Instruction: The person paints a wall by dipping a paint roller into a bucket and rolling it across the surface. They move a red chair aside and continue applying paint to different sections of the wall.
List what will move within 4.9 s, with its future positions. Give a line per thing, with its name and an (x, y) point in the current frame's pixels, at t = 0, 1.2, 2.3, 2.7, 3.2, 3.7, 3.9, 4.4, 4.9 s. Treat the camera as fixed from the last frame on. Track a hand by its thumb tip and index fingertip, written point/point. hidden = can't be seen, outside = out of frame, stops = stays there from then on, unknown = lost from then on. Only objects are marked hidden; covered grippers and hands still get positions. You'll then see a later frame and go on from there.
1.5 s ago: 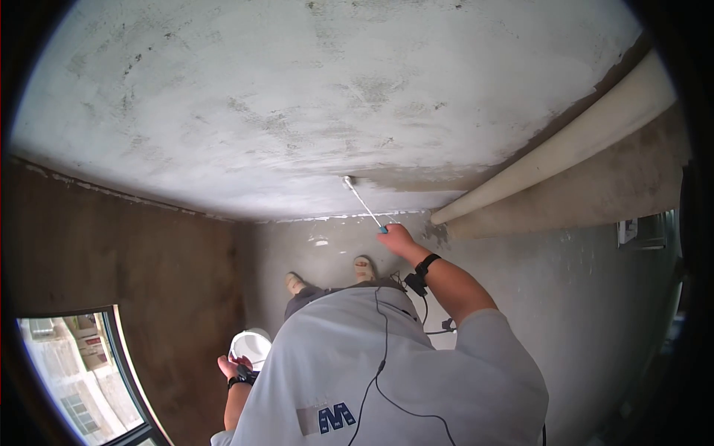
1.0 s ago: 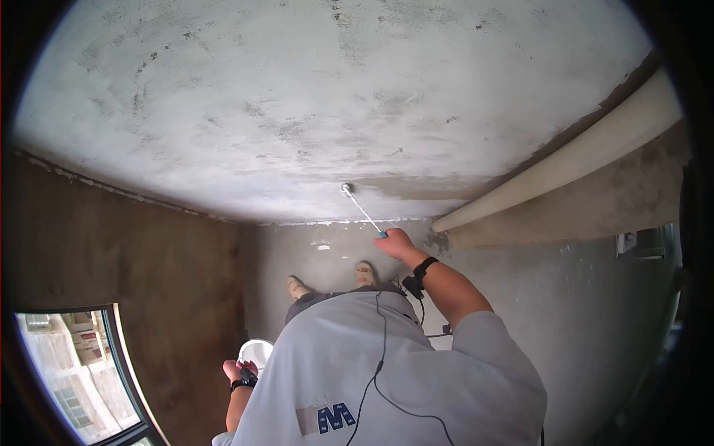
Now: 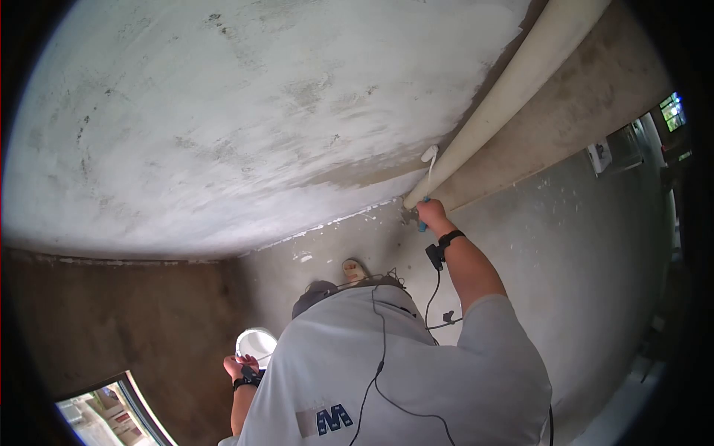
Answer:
small paint roller with blue handle: (430, 182) (329, 227) (367, 211) (380, 204) (424, 187) (418, 185) (409, 187) (390, 208) (358, 202)
small white paint bucket: (257, 346) (238, 367) (268, 380) (306, 388) (319, 404) (317, 407) (317, 405) (318, 398) (331, 408)
left hand: (237, 357)/(240, 361) (224, 371)/(230, 372) (253, 388)/(258, 390) (289, 401)/(294, 401) (305, 420)/(311, 419) (305, 424)/(311, 423) (307, 423)/(310, 421) (306, 415)/(310, 414) (318, 426)/(324, 423)
right hand: (421, 204)/(422, 212) (331, 254)/(336, 264) (368, 225)/(367, 234) (380, 222)/(379, 231) (417, 195)/(417, 202) (410, 190)/(410, 193) (404, 193)/(407, 197) (393, 217)/(394, 227) (355, 205)/(360, 211)

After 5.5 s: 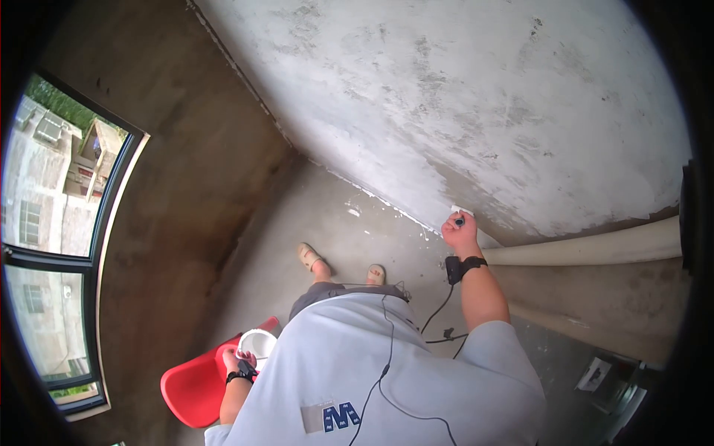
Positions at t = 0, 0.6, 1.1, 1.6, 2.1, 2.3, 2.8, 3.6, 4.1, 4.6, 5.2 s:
small paint roller with blue handle: (461, 215) (508, 179) (458, 194) (449, 210) (441, 173) (445, 164) (437, 180) (425, 166) (425, 138) (417, 155) (419, 189)
small white paint bucket: (258, 347) (251, 316) (248, 321) (244, 334) (245, 319) (246, 313) (248, 315) (244, 324) (248, 318) (247, 326) (250, 329)
left hand: (234, 349)/(240, 351) (228, 320)/(233, 323) (223, 323)/(229, 326) (220, 335)/(226, 337) (222, 320)/(228, 322) (224, 314)/(229, 317) (225, 316)/(230, 319) (223, 325)/(228, 328) (226, 321)/(231, 325) (227, 328)/(232, 331) (229, 333)/(234, 335)
right hand: (463, 210)/(462, 213) (522, 179)/(524, 186) (475, 190)/(477, 192) (455, 206)/(454, 208) (456, 170)/(455, 173) (457, 163)/(452, 167) (453, 172)/(454, 173) (444, 158)/(441, 158) (441, 145)/(433, 144) (433, 154)/(431, 156) (428, 188)/(425, 190)

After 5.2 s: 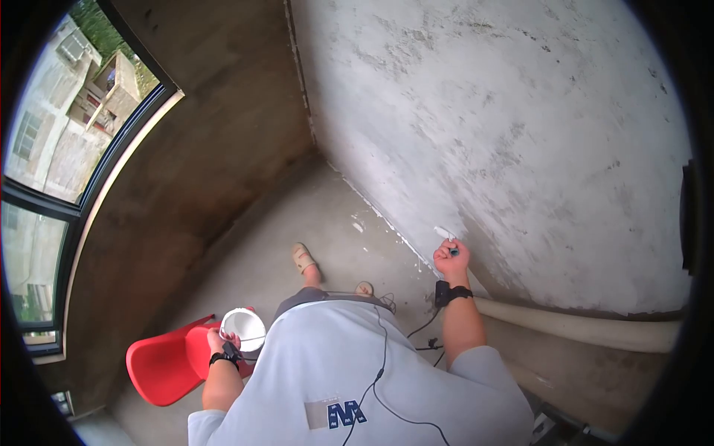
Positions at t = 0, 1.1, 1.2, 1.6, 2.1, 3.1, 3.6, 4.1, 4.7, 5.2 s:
small paint roller with blue handle: (448, 237) (513, 243) (510, 246) (470, 248) (483, 292) (518, 304) (487, 278) (469, 267) (495, 282) (528, 308)
small white paint bucket: (242, 329) (251, 321) (252, 323) (256, 338) (259, 337) (273, 296) (273, 312) (267, 330) (263, 333) (270, 301)
left hand: (219, 328)/(225, 332) (227, 317)/(233, 322) (227, 319)/(234, 325) (228, 331)/(238, 338) (233, 332)/(242, 338) (244, 283)/(252, 292) (247, 306)/(252, 313) (239, 328)/(247, 334) (240, 328)/(244, 331) (246, 289)/(249, 294)
right hand: (457, 239)/(453, 240) (529, 254)/(523, 249) (526, 256)/(519, 250) (489, 252)/(482, 250) (475, 294)/(476, 294) (501, 333)/(502, 328) (485, 297)/(485, 297) (472, 276)/(470, 276) (494, 298)/(490, 297) (520, 333)/(516, 329)

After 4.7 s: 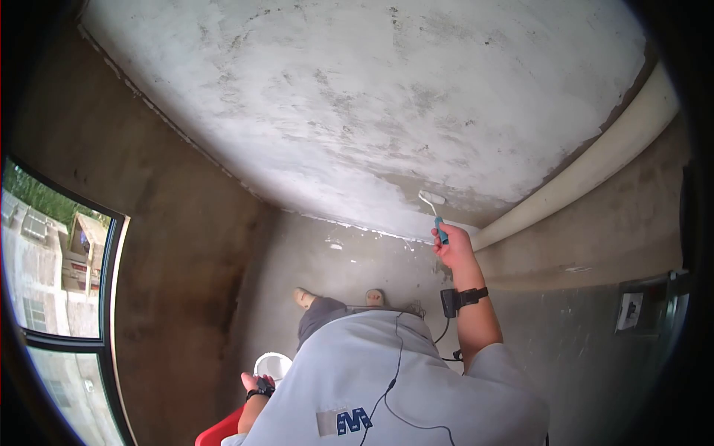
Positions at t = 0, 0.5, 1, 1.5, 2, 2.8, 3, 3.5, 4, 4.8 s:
small paint roller with blue handle: (434, 211) (467, 209) (477, 213) (450, 225) (435, 231) (440, 222) (439, 214) (430, 208) (445, 206) (440, 213)
small white paint bucket: (273, 369) (269, 341) (268, 336) (264, 363) (261, 377) (258, 342) (255, 329) (260, 319) (257, 316) (261, 322)
left hand: (251, 372)/(257, 374) (244, 339)/(250, 343) (242, 334)/(250, 339) (237, 364)/(244, 370) (233, 381)/(241, 384) (233, 340)/(240, 343) (234, 330)/(240, 333) (241, 313)/(247, 318) (238, 310)/(245, 315) (236, 321)/(242, 325)
right hand: (443, 224)/(441, 226) (479, 238)/(472, 237) (481, 239)/(476, 240) (457, 231)/(455, 231) (443, 235)/(444, 235) (446, 232)/(445, 232) (445, 232)/(445, 232) (436, 246)/(436, 242) (445, 234)/(444, 234) (446, 218)/(446, 219)

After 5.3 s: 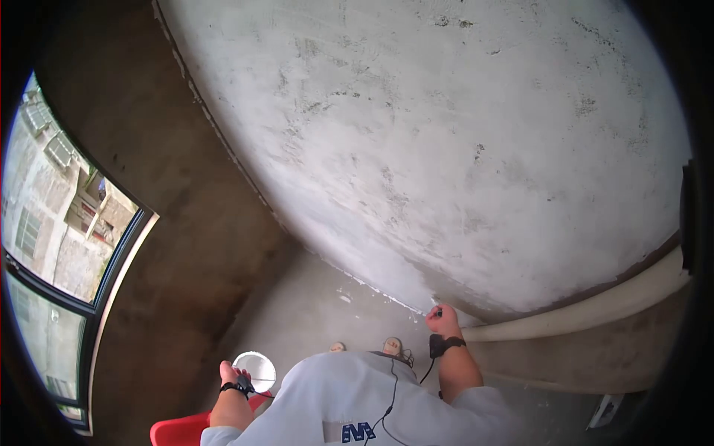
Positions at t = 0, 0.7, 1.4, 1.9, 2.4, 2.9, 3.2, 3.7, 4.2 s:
small paint roller with blue handle: (436, 306) (460, 322) (473, 344) (494, 373) (487, 368) (535, 330) (561, 309) (521, 323) (497, 372)
small white paint bucket: (253, 371) (267, 349) (281, 328) (268, 346) (273, 350) stops
left hand: (231, 362)/(236, 368) (251, 335)/(254, 341) (266, 315)/(268, 320) (254, 334)/(256, 339) (254, 338)/(258, 344) (256, 336)/(258, 341) stops
right hand: (440, 305)/(441, 307) (460, 336)/(461, 334) (497, 331)/(498, 325) outside/(553, 413) (501, 350)/(535, 333) (585, 435)/(597, 430) (581, 442)/(599, 430) outside/(574, 425) (568, 425)/(604, 389)

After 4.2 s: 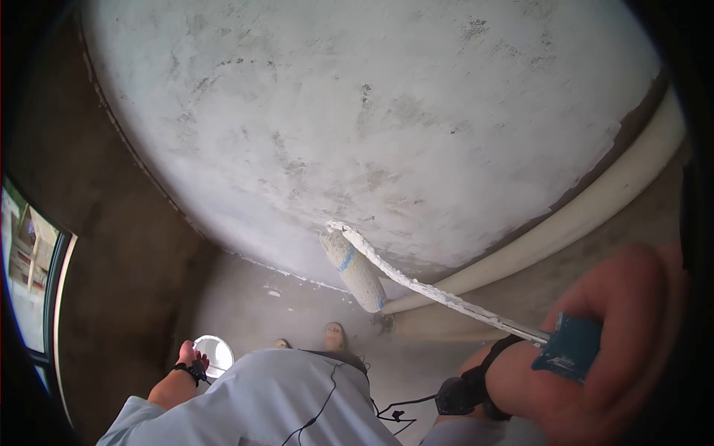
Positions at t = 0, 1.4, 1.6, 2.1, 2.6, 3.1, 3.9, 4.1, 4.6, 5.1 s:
small paint roller with blue handle: (422, 289) (397, 310) (391, 300) (458, 271) (452, 220) (475, 244) (463, 285) (427, 285) (419, 294) (430, 299)
small white paint bucket: (212, 356) (213, 351) (214, 350) (216, 352) (216, 350) (217, 351) (219, 348) (219, 349) (213, 352) (216, 339)
left hand: (195, 343)/(198, 349) (199, 340)/(201, 346) (198, 340)/(201, 346) (199, 340)/(201, 345) (200, 340)/(201, 346) (201, 340)/(203, 345) (204, 338)/(206, 344) (201, 339)/(206, 344) (196, 339)/(199, 345) (194, 326)/(198, 334)
right hand: (580, 330)/(600, 277) (596, 330)/(601, 294) (543, 344)/(562, 292) (610, 353)/(606, 316) (576, 288)/(602, 267) (609, 328)/(616, 296) (509, 275)/(503, 270) (450, 256)/(452, 267) (434, 302)/(432, 301) (417, 328)/(413, 323)

